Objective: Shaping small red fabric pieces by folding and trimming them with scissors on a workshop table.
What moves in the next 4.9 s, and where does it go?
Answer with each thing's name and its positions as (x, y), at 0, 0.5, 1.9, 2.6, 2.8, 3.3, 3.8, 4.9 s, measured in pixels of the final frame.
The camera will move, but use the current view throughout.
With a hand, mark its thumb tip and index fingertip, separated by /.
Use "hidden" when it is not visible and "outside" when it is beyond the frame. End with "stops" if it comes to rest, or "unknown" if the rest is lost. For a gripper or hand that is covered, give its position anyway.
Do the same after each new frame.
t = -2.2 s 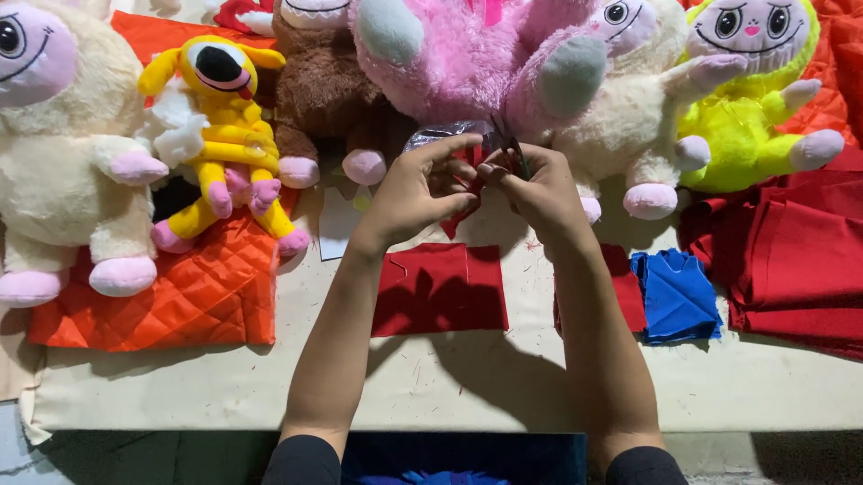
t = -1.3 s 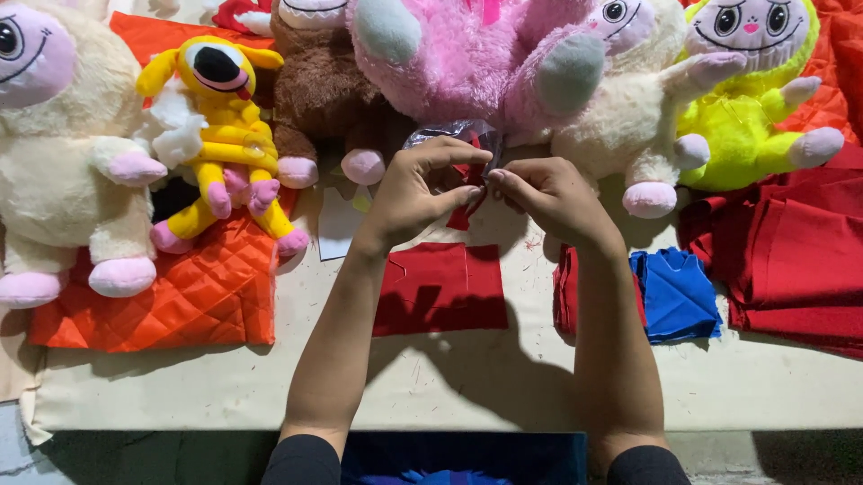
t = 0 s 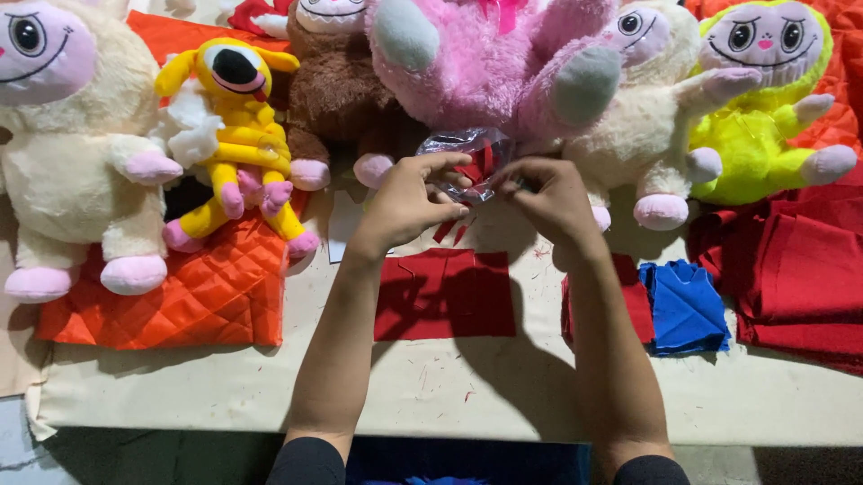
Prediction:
narrow red fabric strip: (469, 186) (478, 181) (487, 192) (492, 191) (490, 197) (476, 183) (482, 181) (491, 195)
small dark scissors: (523, 182) (515, 171) (548, 150) (537, 161) (533, 163) hidden hidden hidden
left hand: (460, 217)/(472, 164) (478, 176)/(484, 145) (483, 186)/(494, 180) (494, 199)/(500, 184) (493, 199)/(507, 180) (471, 169)/(487, 144) (488, 180)/(494, 140) (499, 202)/(511, 170)
right hand: (499, 186)/(490, 175) (481, 196)/(486, 197) (532, 161)/(524, 179) (503, 181)/(509, 184) (501, 184)/(505, 184) (531, 167)/(527, 204) (510, 169)/(509, 203) (528, 189)/(526, 218)

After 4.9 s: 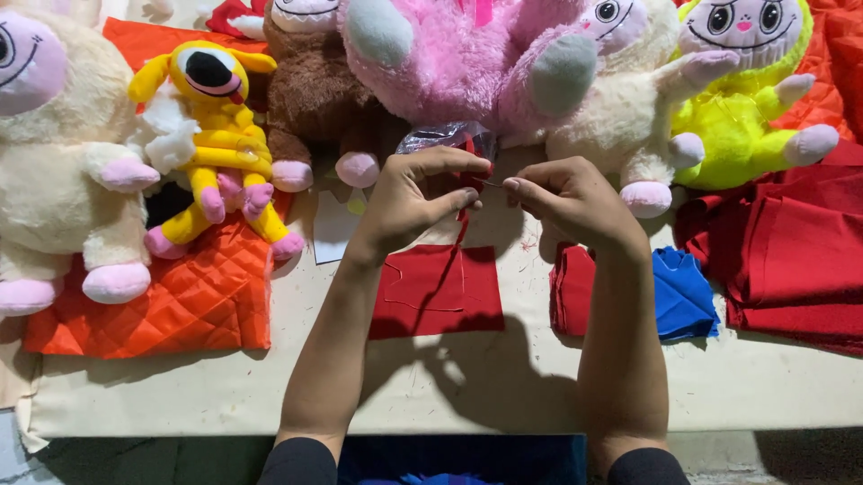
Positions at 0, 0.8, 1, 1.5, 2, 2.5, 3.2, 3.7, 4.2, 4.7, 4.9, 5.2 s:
narrow red fabric strip: (471, 189) (477, 191) (475, 192) (480, 211) (474, 205) (445, 183) (461, 192) (465, 187) (457, 178) (470, 191) (461, 184) (451, 185)
small dark scissors: hidden hidden hidden (528, 163) (528, 161) (498, 159) (512, 150) (515, 157) (517, 163) (519, 169) (516, 167) (499, 176)
left hand: (478, 195)/(489, 163) (484, 207)/(494, 172) (481, 210)/(494, 165) (485, 224)/(498, 166) (475, 219)/(485, 146) (449, 192)/(455, 144) (465, 200)/(481, 179) (474, 193)/(482, 160) (468, 192)/(474, 142) (467, 215)/(485, 172) (450, 203)/(464, 157) (465, 205)/(472, 127)
right hand: (508, 181)/(508, 211) (495, 187)/(494, 211) (500, 184)/(501, 212) (491, 186)/(491, 163) (504, 171)/(497, 162) (470, 165)/(462, 164) (491, 160)/(488, 172) (506, 174)/(522, 216) (512, 175)/(518, 212) (488, 185)/(487, 174) (486, 180)/(480, 170) (459, 195)/(462, 197)

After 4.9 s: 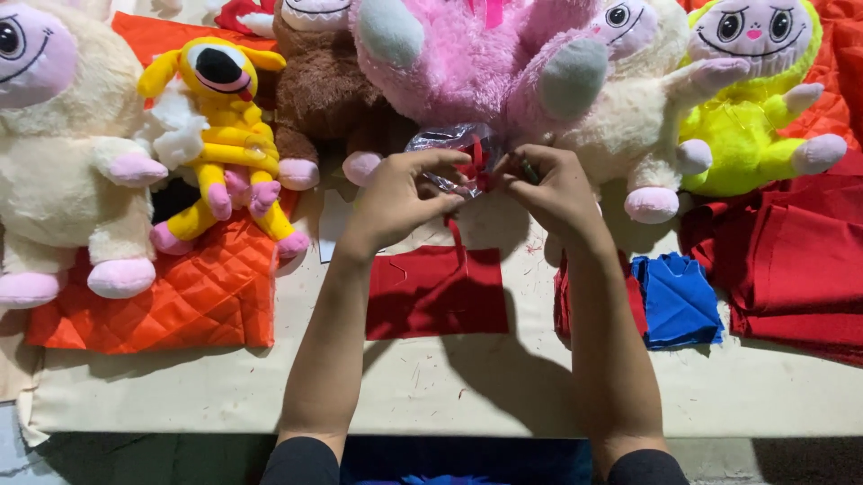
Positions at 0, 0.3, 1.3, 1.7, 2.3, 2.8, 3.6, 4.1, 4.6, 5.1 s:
small dark scissors: (525, 168) (509, 177) hidden hidden (529, 158) (505, 166) (521, 157) (527, 185) (522, 151) (526, 163)
left hand: (458, 203)/(473, 158) (474, 206)/(483, 128) (474, 174)/(486, 144) (470, 178)/(487, 144) (481, 195)/(496, 155) (449, 165)/(461, 126) (469, 167)/(477, 144) (476, 185)/(483, 142) (474, 196)/(500, 159) (475, 180)/(480, 173)
right hand: (494, 181)/(489, 171) (469, 195)/(471, 198) (528, 164)/(527, 212) (502, 167)/(507, 205) (496, 163)/(495, 153) (474, 171)/(471, 156) (475, 182)/(476, 167) (490, 193)/(483, 183) (524, 160)/(506, 169) (543, 157)/(520, 179)

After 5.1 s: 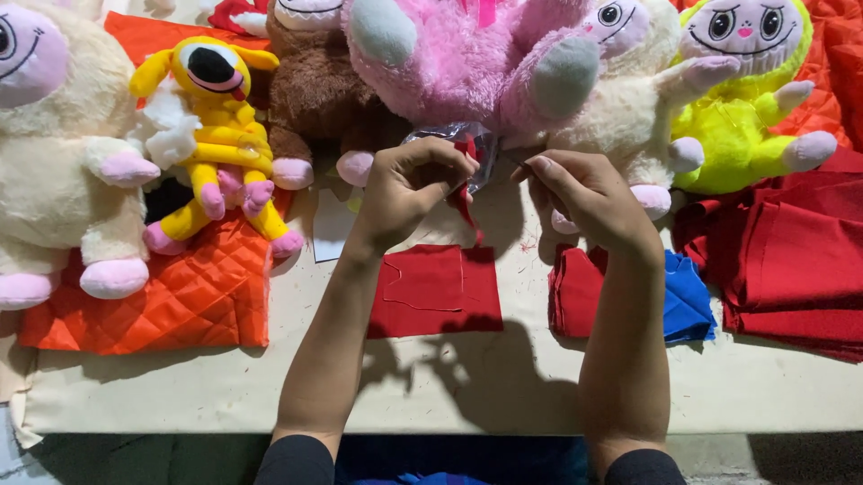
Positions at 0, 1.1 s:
small dark scissors: (519, 163) (548, 145)
left hand: (468, 180)/(473, 172) (481, 202)/(489, 137)
right hand: (536, 157)/(513, 178) (517, 157)/(518, 171)

